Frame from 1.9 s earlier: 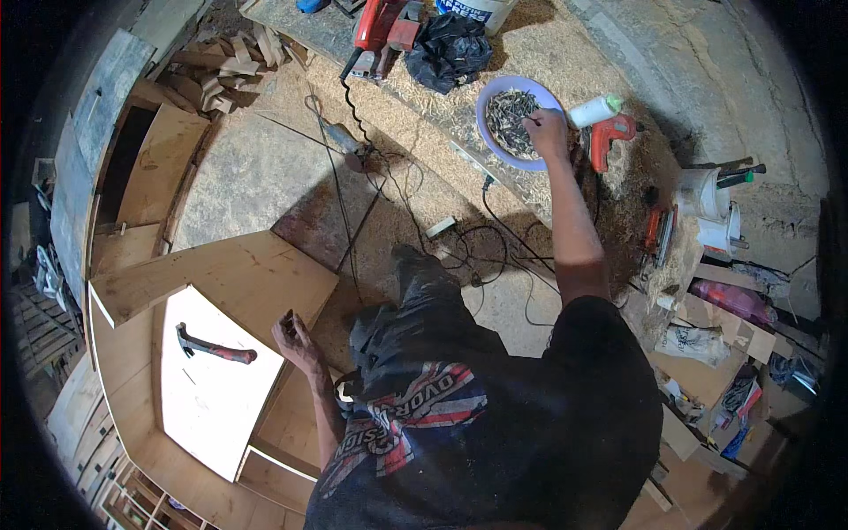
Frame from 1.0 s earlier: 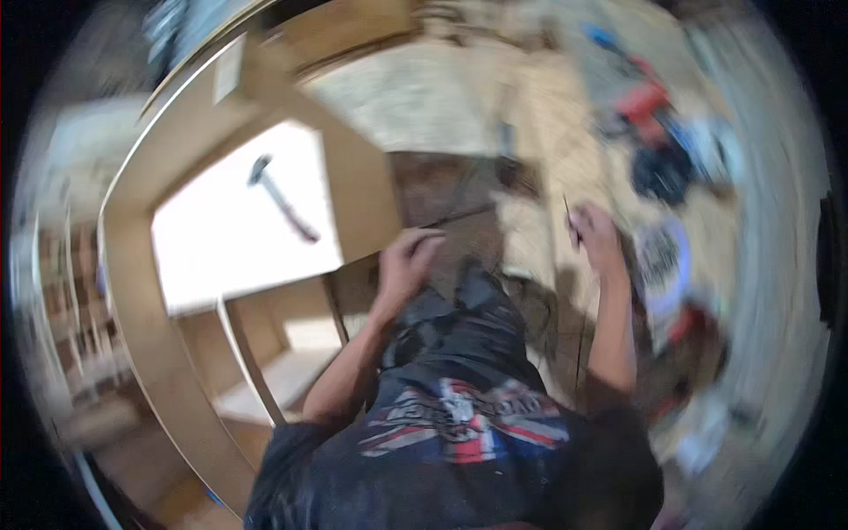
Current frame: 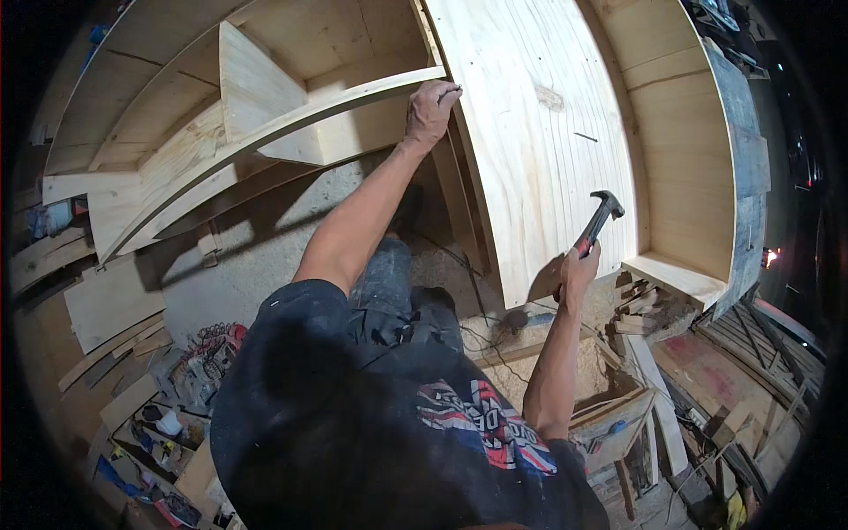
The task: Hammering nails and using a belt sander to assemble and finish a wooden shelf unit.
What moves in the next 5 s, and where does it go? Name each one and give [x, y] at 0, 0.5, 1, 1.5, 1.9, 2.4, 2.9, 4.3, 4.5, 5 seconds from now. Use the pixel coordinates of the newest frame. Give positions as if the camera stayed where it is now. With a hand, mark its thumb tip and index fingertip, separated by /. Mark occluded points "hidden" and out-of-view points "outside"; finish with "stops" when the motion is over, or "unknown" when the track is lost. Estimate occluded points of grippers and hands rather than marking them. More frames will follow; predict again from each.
claw hammer with red and black handle: [594, 228] [569, 206] [499, 114] [516, 109] [502, 126] [605, 133] [589, 160] [550, 214] [539, 214] [549, 233]
left hand: [458, 93]/[456, 88] [464, 90]/[462, 87] [465, 95]/[467, 89] [463, 95]/[464, 91] [473, 133]/[476, 151] [473, 133]/[469, 153] [478, 137]/[471, 150] [466, 134]/[456, 154] [470, 155]/[477, 158] [478, 132]/[470, 136]
right hand: [575, 245]/[592, 238] [553, 231]/[558, 221] [502, 159]/[512, 120] [512, 150]/[527, 118] [504, 154]/[512, 127] [554, 165]/[562, 141] [525, 168]/[532, 150] [542, 250]/[559, 235] [522, 248]/[533, 234] [481, 466]/[484, 465]

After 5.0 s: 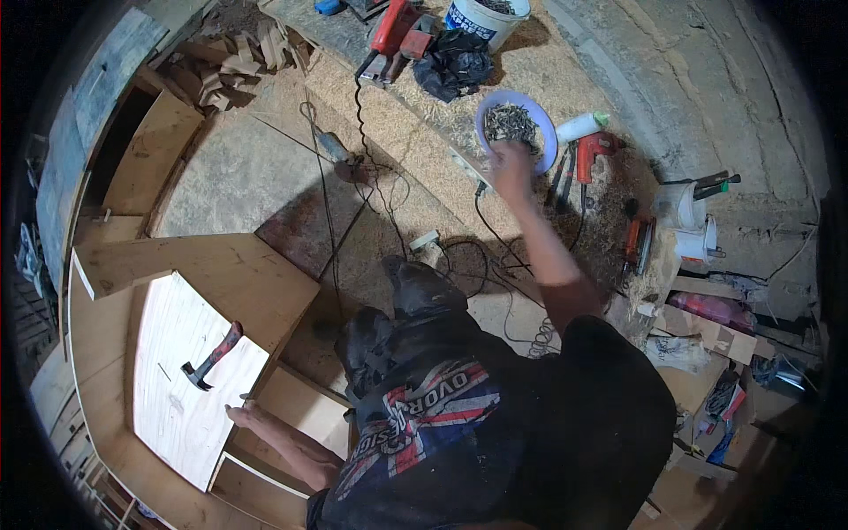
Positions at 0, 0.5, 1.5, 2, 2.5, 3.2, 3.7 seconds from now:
claw hammer with red and black handle: [215, 356] [215, 356] [215, 356] [211, 345] [205, 369] [214, 393] [187, 402]
small metal nail: hidden hidden [253, 369] [226, 422] [229, 413] [232, 403] [233, 405]
left hand: [227, 409]/[234, 402] [244, 393]/[235, 391] [252, 373]/[245, 371] [227, 425]/[225, 422] [229, 416]/[227, 413] [235, 406]/[230, 403] [234, 407]/[231, 405]
right hand: [493, 153]/[491, 150] [512, 126]/[514, 121] [247, 350]/[250, 355] [231, 340]/[214, 327] [224, 372]/[214, 362] [229, 397]/[217, 398] [220, 416]/[193, 429]

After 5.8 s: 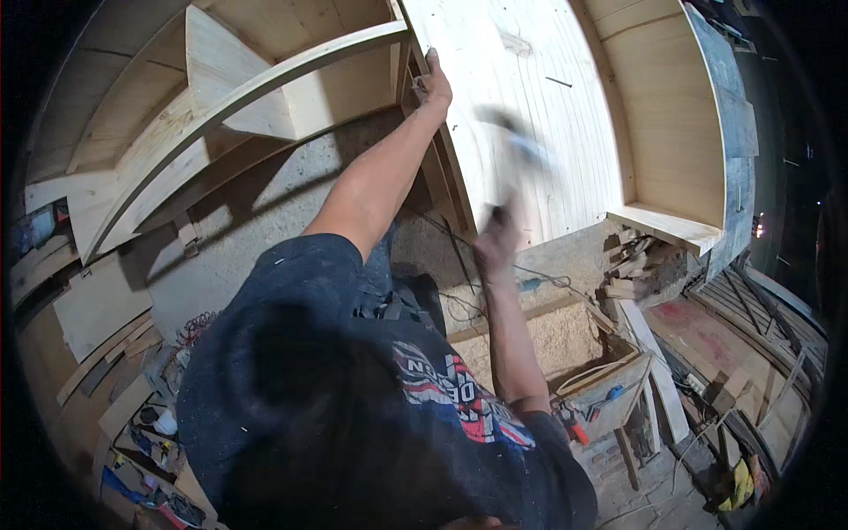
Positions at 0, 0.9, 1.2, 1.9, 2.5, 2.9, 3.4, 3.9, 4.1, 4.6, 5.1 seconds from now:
claw hammer with red and black handle: [511, 172] [533, 170] [548, 211] [548, 219] stops
small metal nail: hidden hidden hidden hidden hidden hidden hidden hidden hidden [484, 450] [515, 363]
left hand: [435, 45]/[430, 78] [429, 64]/[436, 89] [460, 124]/[457, 133] [475, 136]/[461, 140] [452, 150]/[448, 152] [463, 183]/[460, 187] [455, 193]/[457, 199] [466, 203]/[464, 205] [463, 206]/[461, 209] [488, 264]/[485, 260] [512, 365]/[512, 354]
right hand: [491, 209]/[510, 184] [517, 207]/[539, 189] [517, 272]/[546, 262] [475, 448]/[476, 449] [487, 445]/[483, 443] [483, 440]/[480, 441] [475, 445]/[473, 445] [476, 443]/[477, 441] [474, 444]/[475, 444] [484, 453]/[479, 449] [509, 369]/[510, 363]

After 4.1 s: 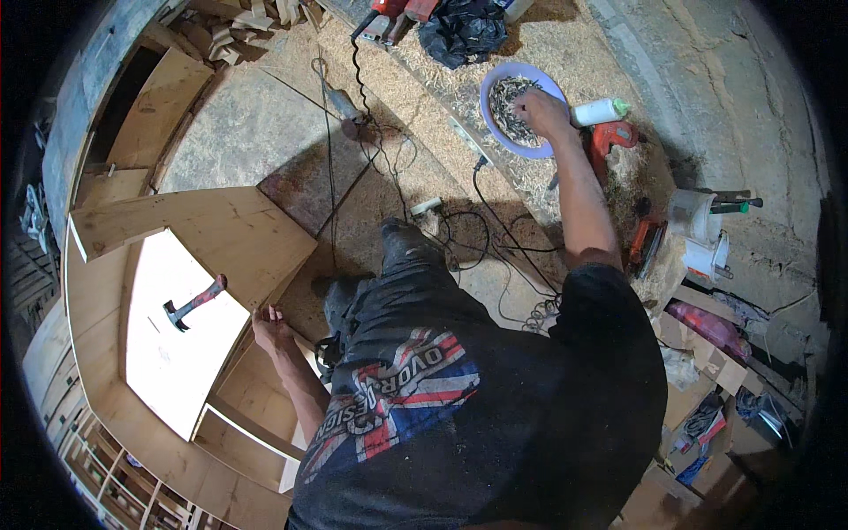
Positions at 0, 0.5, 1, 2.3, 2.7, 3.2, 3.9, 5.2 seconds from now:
claw hammer with red and black handle: [196, 302] [196, 302] [196, 302] [188, 359] [194, 371] [132, 411] [227, 363] [231, 349]
small metal nail: hidden [519, 104] [306, 218] [230, 325] [233, 326] [234, 323] hidden hidden
left hand: [254, 310]/[259, 306] [263, 284]/[268, 278] [298, 238]/[298, 229] [232, 327]/[227, 324] [231, 326]/[226, 325] [227, 335]/[223, 338] [219, 327]/[246, 321] [219, 334]/[243, 321]
right hand: [523, 112]/[523, 110] [520, 105]/[519, 112] [316, 220]/[314, 218] [229, 337]/[204, 335] [226, 344]/[200, 341] [191, 389]/[178, 368] [243, 333]/[225, 333] [247, 312]/[233, 313]

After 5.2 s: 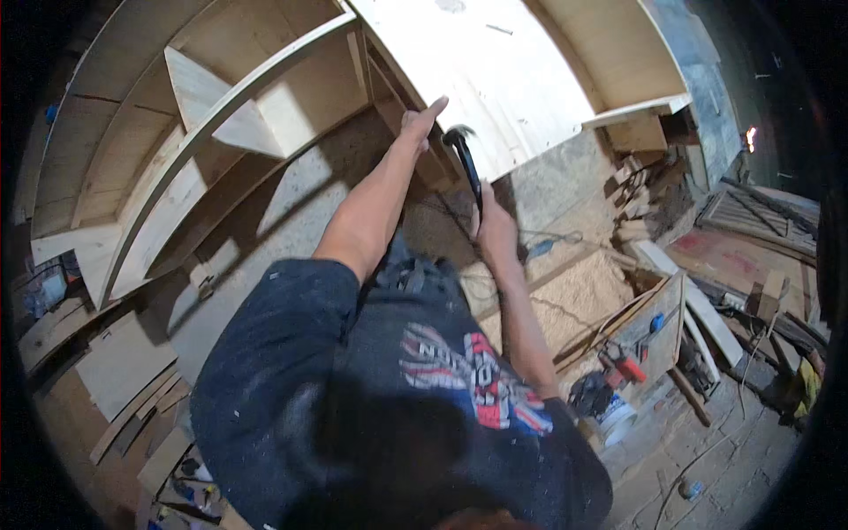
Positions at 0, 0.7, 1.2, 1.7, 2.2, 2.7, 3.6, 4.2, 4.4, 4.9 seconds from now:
claw hammer with red and black handle: [469, 167] [625, 231] [485, 164] [529, 156] [527, 257] [533, 424] [542, 405] [534, 408] [535, 408] [540, 411]
left hand: [432, 96]/[415, 116] [435, 101]/[411, 118] [437, 100]/[418, 119] [435, 99]/[415, 117] [437, 116]/[435, 123] [413, 85]/[406, 101] [400, 127]/[400, 134] [395, 132]/[394, 138] [396, 135]/[395, 140] [407, 141]/[406, 149]
right hand: [493, 205]/[496, 183] [525, 196]/[528, 189] [495, 200]/[501, 178] [507, 197]/[524, 174] [508, 272]/[516, 271] [520, 418]/[513, 426] [528, 408]/[518, 415] [520, 410]/[515, 416] [518, 411]/[516, 415] [526, 415]/[518, 422]

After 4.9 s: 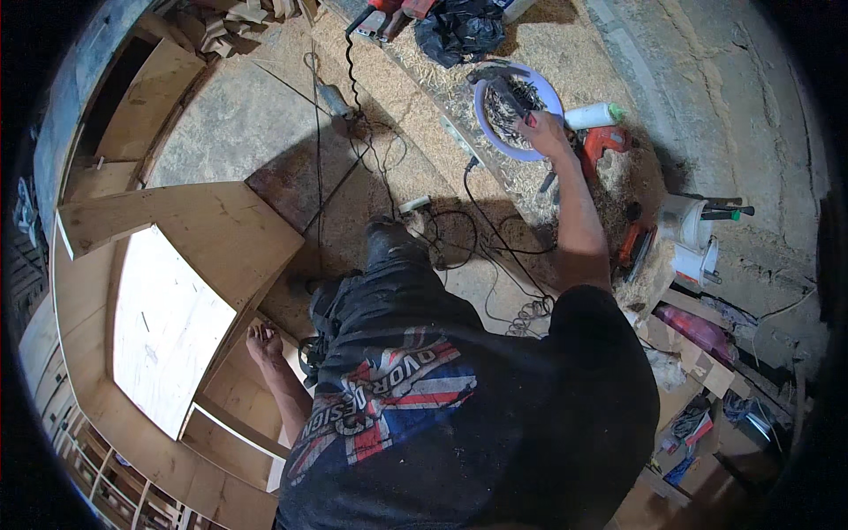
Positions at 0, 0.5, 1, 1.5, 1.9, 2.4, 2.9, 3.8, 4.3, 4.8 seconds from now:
claw hammer with red and black handle: [510, 99] [538, 100] [453, 109] [241, 309] [249, 351] [304, 358] [283, 353] [381, 314] [468, 297] [452, 296]
small metal nail: hidden [521, 117] [373, 219] [243, 332] [189, 347] [161, 303] [165, 308] hidden hidden hidden
left hand: [247, 326]/[252, 326] [252, 318]/[257, 315] [292, 253]/[300, 246] [237, 347]/[242, 334] [185, 349]/[186, 342] [162, 305]/[160, 299] [165, 305]/[164, 307] [300, 254]/[305, 257] [255, 3]/outside [278, 25]/[295, 27]
right hand: [514, 124]/[529, 130] [524, 113]/[526, 119] [431, 130]/[432, 129] [249, 333]/[254, 328] [262, 374]/[266, 362] [311, 377]/[315, 369] [296, 372]/[301, 367] [385, 337]/[392, 334] [460, 313]/[465, 314] [446, 312]/[449, 315]

